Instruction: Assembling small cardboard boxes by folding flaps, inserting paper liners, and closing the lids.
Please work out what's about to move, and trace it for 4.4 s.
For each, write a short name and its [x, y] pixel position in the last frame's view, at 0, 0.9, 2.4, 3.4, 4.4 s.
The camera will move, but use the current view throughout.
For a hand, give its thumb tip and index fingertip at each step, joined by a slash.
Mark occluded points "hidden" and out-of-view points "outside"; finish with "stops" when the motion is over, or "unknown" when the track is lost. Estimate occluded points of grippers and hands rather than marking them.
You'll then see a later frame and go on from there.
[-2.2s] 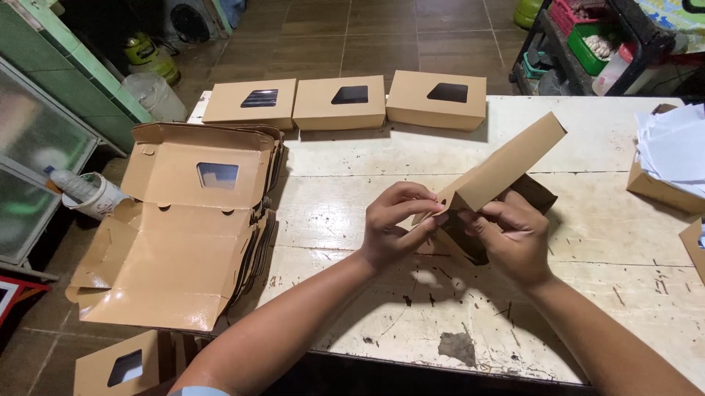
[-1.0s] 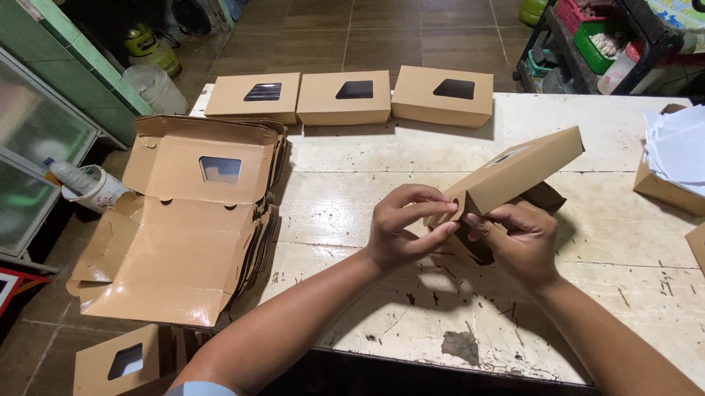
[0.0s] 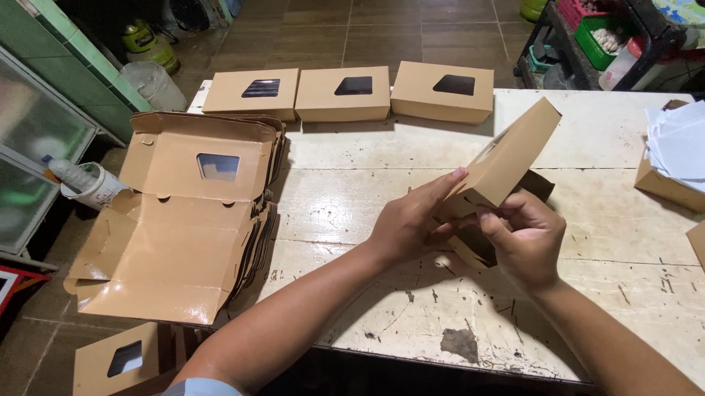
brown cardboard box with window lid: [496, 185] [460, 155] [446, 188] [450, 181] [461, 183]
white paper liner sheet: hidden hidden outside [586, 169] [426, 232]
left hand: [457, 221]/[455, 170] [418, 182]/[374, 131] [414, 170]/[406, 140] [399, 173]/[395, 132] [407, 172]/[397, 125]
right hand: [479, 209]/[487, 209] [441, 240]/[432, 221] [641, 154]/[657, 153] [584, 152]/[582, 148] [437, 255]/[434, 255]

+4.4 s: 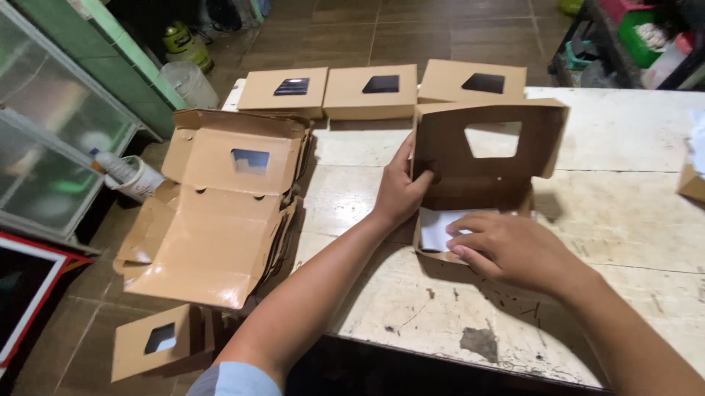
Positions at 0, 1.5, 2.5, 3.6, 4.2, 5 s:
brown cardboard box with window lid: [483, 181] [452, 175] [483, 181] [471, 182] [479, 163] [486, 172]
white paper liner sheet: [446, 229] [455, 230] [465, 229] [455, 228] [468, 179] hidden
narrow white paper slip: hidden outside [461, 244] hidden hidden hidden
left hand: [429, 169]/[420, 123] [424, 167]/[421, 144] [428, 180]/[430, 139] [406, 156]/[419, 135] [423, 159]/[426, 140] [426, 202]/[450, 164]
right hand: [456, 251]/[453, 252] outside [545, 165]/[556, 168] [538, 153]/[544, 196] [527, 192]/[525, 154] [519, 205]/[525, 153]

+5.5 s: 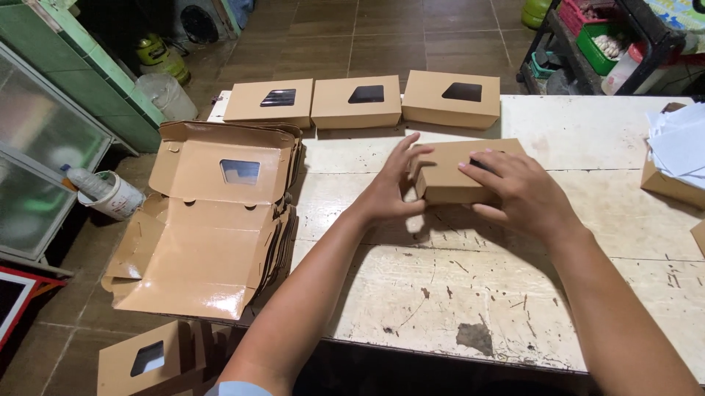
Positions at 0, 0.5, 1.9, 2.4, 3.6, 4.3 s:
brown cardboard box with window lid: [469, 173] [480, 169] [482, 171] [465, 187] [451, 193] [464, 193]
left hand: [423, 208]/[435, 151] [426, 187]/[426, 179] [415, 183]/[417, 187] [414, 191]/[418, 129] [409, 179]/[414, 160] [398, 153]/[407, 152]
right hand: [473, 207]/[463, 169] [466, 204]/[469, 161] [443, 198]/[454, 165] [493, 168]/[513, 138] [466, 189]/[475, 152] [471, 240]/[459, 170]

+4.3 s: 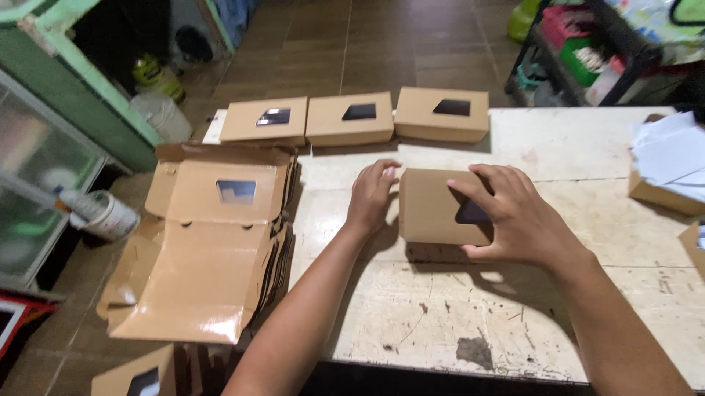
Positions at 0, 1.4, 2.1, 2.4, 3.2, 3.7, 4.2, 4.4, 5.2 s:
brown cardboard box with window lid: [457, 207] [543, 118] stops
flat cardboard box blank with window: [198, 240] [198, 240] [198, 240] [214, 235] [91, 216] [411, 212] [426, 229] [412, 228] [401, 235]
left hand: [391, 169]/[400, 167] [408, 185]/[415, 191] [226, 326]/[231, 293] [194, 335]/[219, 315] [88, 338]/[110, 334] [431, 310]/[476, 264] [485, 305]/[499, 244] [472, 293]/[473, 224] [467, 235]/[458, 204]
right hand: [466, 253]/[452, 184] [440, 233]/[446, 203] [438, 242]/[430, 214] [440, 238]/[431, 212] [437, 246]/[429, 219] [494, 214]/[493, 235] [495, 221]/[498, 232] [494, 215]/[492, 221] [485, 239]/[488, 224]

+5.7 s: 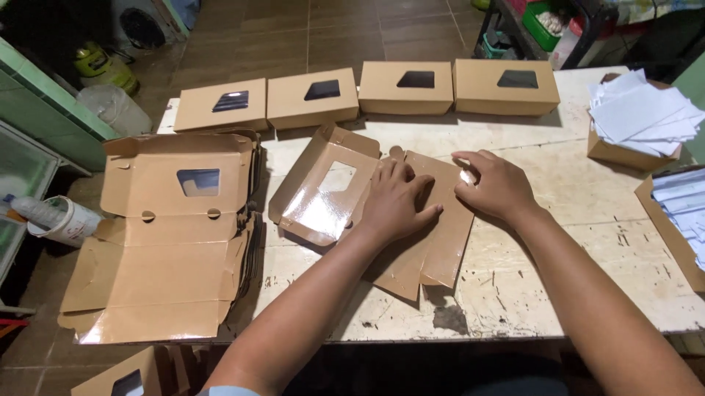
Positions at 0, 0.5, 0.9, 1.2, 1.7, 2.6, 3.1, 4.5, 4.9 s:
flat cardboard box blank with window: [377, 215] [380, 214] [384, 209] [386, 209] [385, 211] [399, 209] [412, 210] [419, 217] [421, 224]
left hand: [438, 206]/[429, 180] [421, 203]/[422, 171] [425, 200]/[406, 152] [426, 195]/[407, 161] [399, 180]/[405, 162] [403, 198]/[394, 149] [421, 196]/[390, 153] [410, 189]/[396, 155] [416, 196]/[403, 160]
right hand: [458, 183]/[451, 157] [467, 184]/[454, 157] [479, 173]/[463, 146] [471, 162]/[468, 139] [447, 178]/[450, 182] [462, 182]/[449, 153] [479, 183]/[466, 164] [461, 179]/[458, 157] [468, 195]/[451, 160]

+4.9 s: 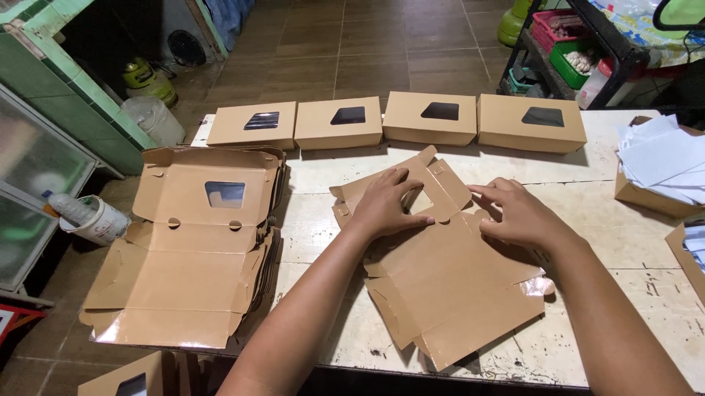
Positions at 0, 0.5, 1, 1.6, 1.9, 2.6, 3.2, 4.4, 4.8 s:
flat cardboard box blank with window: [437, 251] [436, 256] [438, 261] [439, 263] [438, 264] [434, 279] [433, 280] [443, 274] [446, 275]
left hand: [435, 222]/[423, 185] [438, 229]/[428, 200] [439, 235]/[421, 221] [440, 236]/[414, 216] [439, 237]/[411, 220] [431, 241]/[420, 226] [430, 241]/[425, 226] [407, 191]/[408, 182] [409, 188]/[403, 176]
right hand: [487, 225]/[471, 190] [470, 230]/[455, 203] [455, 225]/[457, 201] [470, 214]/[472, 173] [471, 216]/[472, 188] [470, 198]/[467, 175] [456, 199]/[456, 179] [497, 188]/[495, 178] [495, 189]/[489, 178]

